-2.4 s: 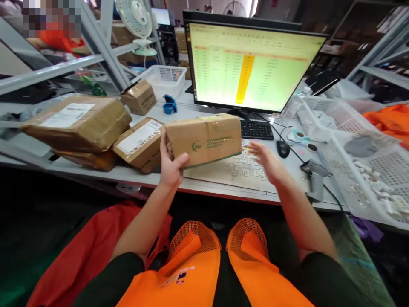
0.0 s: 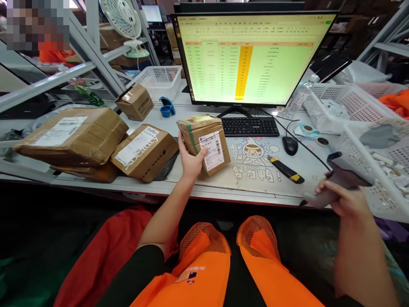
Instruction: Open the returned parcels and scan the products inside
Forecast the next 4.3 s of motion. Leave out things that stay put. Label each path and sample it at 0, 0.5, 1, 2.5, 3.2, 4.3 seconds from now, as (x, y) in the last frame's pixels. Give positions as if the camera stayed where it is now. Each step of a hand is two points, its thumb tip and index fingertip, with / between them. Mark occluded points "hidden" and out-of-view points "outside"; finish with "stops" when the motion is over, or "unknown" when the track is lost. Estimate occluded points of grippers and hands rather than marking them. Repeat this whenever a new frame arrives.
small cardboard parcel with green print: (204, 145) (203, 149) (195, 167) (207, 154) stops
grey barcode scanner: (340, 182) (288, 177) (337, 179) (333, 175) stops
black and yellow utility knife: (286, 170) (286, 170) (286, 170) (241, 188) (284, 162) (254, 173)
left hand: (207, 148)/(179, 130) (208, 154)/(179, 136) (203, 175)/(210, 150) (217, 177)/(217, 151) (215, 176)/(216, 159) (211, 175)/(216, 158)
right hand: (318, 179)/(321, 177) (273, 186)/(275, 183) (331, 165)/(333, 171) (244, 198)/(244, 184) (277, 171)/(283, 166) (255, 179)/(260, 170)

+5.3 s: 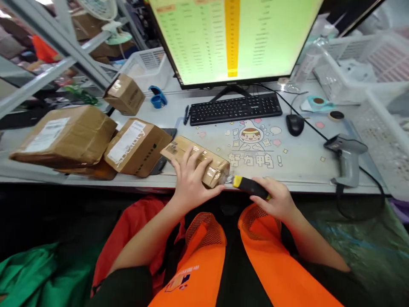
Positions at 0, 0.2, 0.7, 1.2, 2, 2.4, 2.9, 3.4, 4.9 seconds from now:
small cardboard parcel with green print: (197, 162) (200, 159) (200, 162) (227, 165) (232, 159) (230, 159) (239, 162) (236, 163) (230, 156)
black and yellow utility knife: (249, 186) (244, 189) (276, 155) (266, 165) (225, 167) (263, 167) (306, 160) (296, 166) (296, 166)
left hand: (219, 182)/(211, 161) (220, 184)/(216, 154) (218, 188)/(213, 155) (215, 174)/(204, 160) (224, 174)/(217, 168) (221, 174)/(212, 169) (220, 160)/(217, 158) (227, 150)/(237, 143) (195, 161)/(190, 165)
right hand: (251, 195)/(251, 180) (246, 197)/(246, 182) (271, 164)/(275, 154) (269, 177)/(268, 160) (231, 175)/(235, 161) (266, 177)/(270, 159) (305, 164)/(311, 161) (250, 153)/(266, 137) (276, 160)/(285, 164)

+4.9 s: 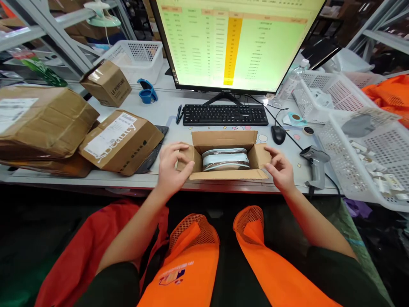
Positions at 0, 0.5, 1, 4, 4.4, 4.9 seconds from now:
oval clear beauty zip pouch: (225, 159) (236, 158) (237, 158) hidden (222, 128) (211, 128)
beige makeup puffs: hidden hidden hidden hidden (225, 127) (213, 125)
left hand: (191, 162)/(186, 166) (229, 164)/(241, 150) (227, 166)/(225, 160) unknown
right hand: (265, 164)/(271, 167) (260, 170)/(256, 146) (236, 175)/(245, 146) (265, 158)/(263, 141) (235, 120)/(220, 129) (239, 124)/(225, 138)

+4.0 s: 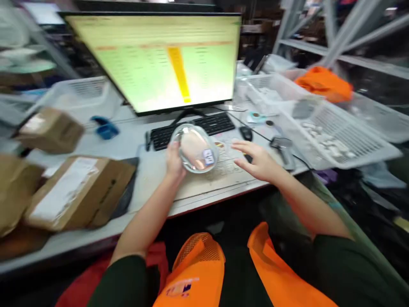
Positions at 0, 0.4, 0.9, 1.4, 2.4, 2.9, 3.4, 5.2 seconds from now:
oval clear beauty zip pouch: hidden (190, 144) (180, 146) (183, 153) (193, 152) (186, 156) (169, 146) (182, 155)
beige makeup puffs: hidden (193, 142) (181, 143) (182, 150) hidden hidden hidden hidden
right hand: (236, 159)/(230, 144) (199, 133)/(190, 144) (205, 135)/(198, 151) (200, 150)/(190, 138) (209, 139)/(199, 138) (203, 143)/(202, 148) (185, 169)/(187, 175) (194, 159)/(195, 159)

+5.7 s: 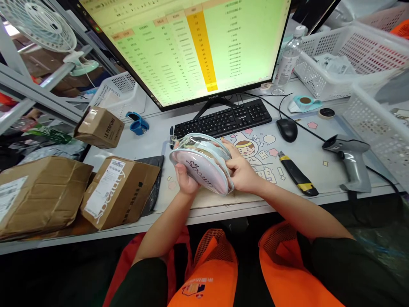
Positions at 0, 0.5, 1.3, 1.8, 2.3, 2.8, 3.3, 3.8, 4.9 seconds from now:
oval clear beauty zip pouch: (203, 164) (204, 164) (192, 163) (192, 155) (214, 160) (204, 151) (209, 150) (185, 148) (180, 188)
beige makeup puffs: hidden (216, 158) (225, 161) (222, 152) hidden hidden hidden hidden hidden
left hand: (175, 164)/(184, 142) (177, 170)/(178, 146) (163, 163)/(184, 145) (164, 156)/(178, 142) unknown
right hand: (211, 185)/(223, 181) (214, 175)/(211, 160) (223, 173)/(219, 167) (218, 170)/(212, 153) (227, 154)/(218, 147) (220, 162)/(224, 159) (227, 155)/(225, 157) (210, 166)/(217, 164) (220, 183)/(220, 184)

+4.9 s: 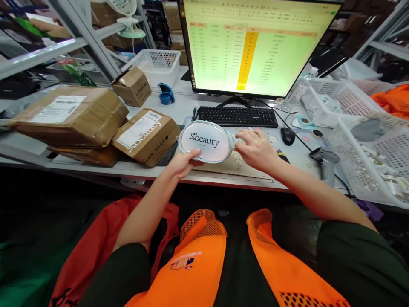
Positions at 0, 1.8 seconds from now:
oval clear beauty zip pouch: (206, 142) (298, 172)
right hand: (237, 146)/(235, 150) (323, 194)/(326, 178)

